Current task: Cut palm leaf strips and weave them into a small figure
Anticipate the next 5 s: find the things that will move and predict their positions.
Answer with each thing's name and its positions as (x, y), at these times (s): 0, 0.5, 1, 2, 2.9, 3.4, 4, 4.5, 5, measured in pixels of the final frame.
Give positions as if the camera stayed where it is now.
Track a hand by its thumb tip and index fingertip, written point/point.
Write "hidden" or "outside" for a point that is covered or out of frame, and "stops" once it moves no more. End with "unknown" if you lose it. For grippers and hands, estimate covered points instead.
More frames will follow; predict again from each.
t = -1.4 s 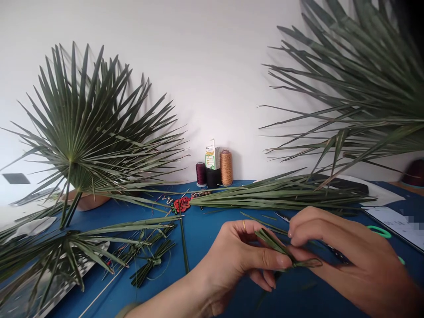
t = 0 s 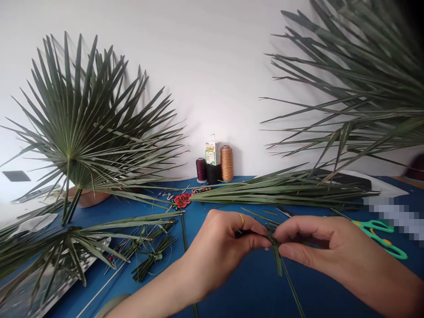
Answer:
small woven palm leaf figure: (274, 243) (282, 247) (277, 242) (281, 251) (278, 246) (286, 249) (277, 242) (272, 233) (272, 234)
left hand: (274, 240)/(278, 243) (277, 247)/(285, 247) (286, 253)/(279, 240) (276, 256)/(288, 253) (266, 269)/(287, 259) (284, 251)/(281, 246) (272, 248)/(287, 242) (270, 238)/(269, 236) (273, 237)/(267, 232)
right hand: (275, 244)/(271, 244) (283, 240)/(278, 239) (277, 237)/(281, 241) (291, 244)/(291, 244) (288, 242)/(284, 240) (296, 238)/(299, 259) (275, 243)/(270, 227) (274, 233)/(267, 228) (273, 233)/(268, 222)

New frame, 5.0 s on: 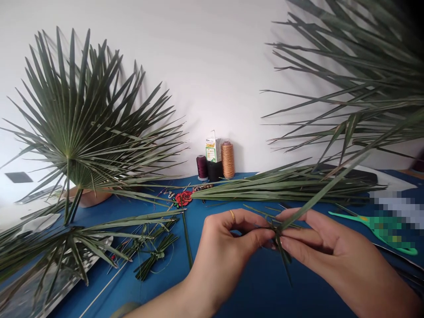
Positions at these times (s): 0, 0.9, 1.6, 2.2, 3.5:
left hand: (278, 235)/(272, 230) (271, 224)/(279, 231) (278, 228)/(282, 227) (265, 228)/(272, 228) (281, 228)/(274, 230)
right hand: (278, 230)/(272, 220) (277, 229)/(276, 230) (278, 227)/(276, 230) (278, 231)/(270, 228) (282, 228)/(282, 226)

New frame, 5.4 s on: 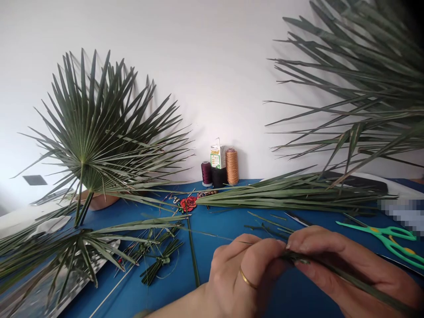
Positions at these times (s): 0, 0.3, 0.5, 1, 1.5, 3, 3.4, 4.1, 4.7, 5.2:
small woven palm leaf figure: (290, 256) (290, 251) (285, 245) (287, 239) (284, 231) (281, 242) (282, 244) (286, 248) (293, 260) (298, 264)
left hand: (288, 264)/(292, 247) (290, 257)/(281, 222) (284, 252)/(272, 211) (283, 235)/(230, 195) (283, 248)/(268, 225) (289, 242)/(287, 238) (288, 246)/(286, 244) (289, 247)/(291, 243) (293, 264)/(303, 255) (307, 261)/(298, 259)

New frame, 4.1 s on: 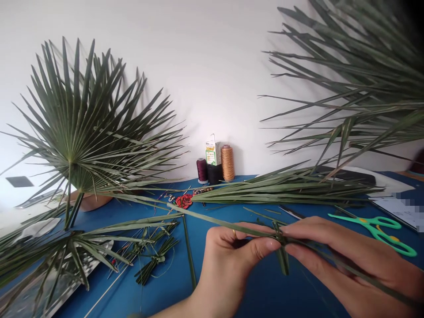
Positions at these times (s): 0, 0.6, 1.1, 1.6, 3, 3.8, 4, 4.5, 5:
small woven palm leaf figure: (281, 242) (288, 254) (292, 257) (320, 310) (287, 249) (284, 246) (279, 242) (283, 246) (281, 246)
left hand: (283, 241)/(286, 237) (288, 258)/(298, 249) (301, 255)/(293, 252) outside (291, 247)/(288, 254) (287, 247)/(277, 252) (294, 254)/(277, 248) (281, 242)/(280, 258) (299, 255)/(272, 244)

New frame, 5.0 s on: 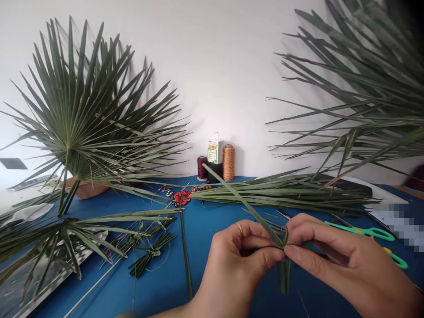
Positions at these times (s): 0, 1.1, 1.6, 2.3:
small woven palm leaf figure: (283, 249) (311, 288) (317, 299) outside
left hand: (303, 260)/(275, 247) (322, 288)/(267, 251) (324, 300)/(277, 257) outside
right hand: (284, 247)/(289, 255) (305, 257)/(294, 260) (310, 265)/(305, 271) (311, 276)/(312, 299)

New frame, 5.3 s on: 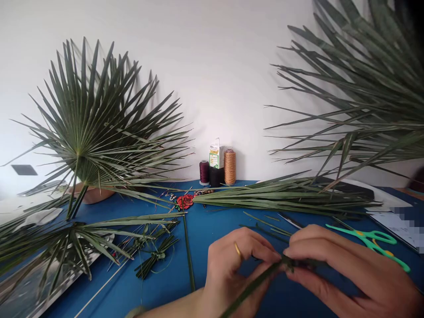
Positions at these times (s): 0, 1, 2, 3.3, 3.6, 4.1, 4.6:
small woven palm leaf figure: (288, 263) (281, 243) (277, 244) (291, 256) (303, 277) (315, 286) (298, 265)
left hand: (286, 262)/(287, 269) (285, 248)/(280, 251) (279, 242)/(291, 270) (297, 252)/(276, 259) (312, 281)/(291, 277) (327, 292)/(307, 292) (299, 269)/(295, 280)
right hand: (287, 270)/(291, 263) (280, 237)/(278, 240) (279, 240)/(284, 254) (310, 253)/(289, 251) (306, 259)/(294, 268) (304, 249)/(292, 250) (302, 251)/(297, 253)

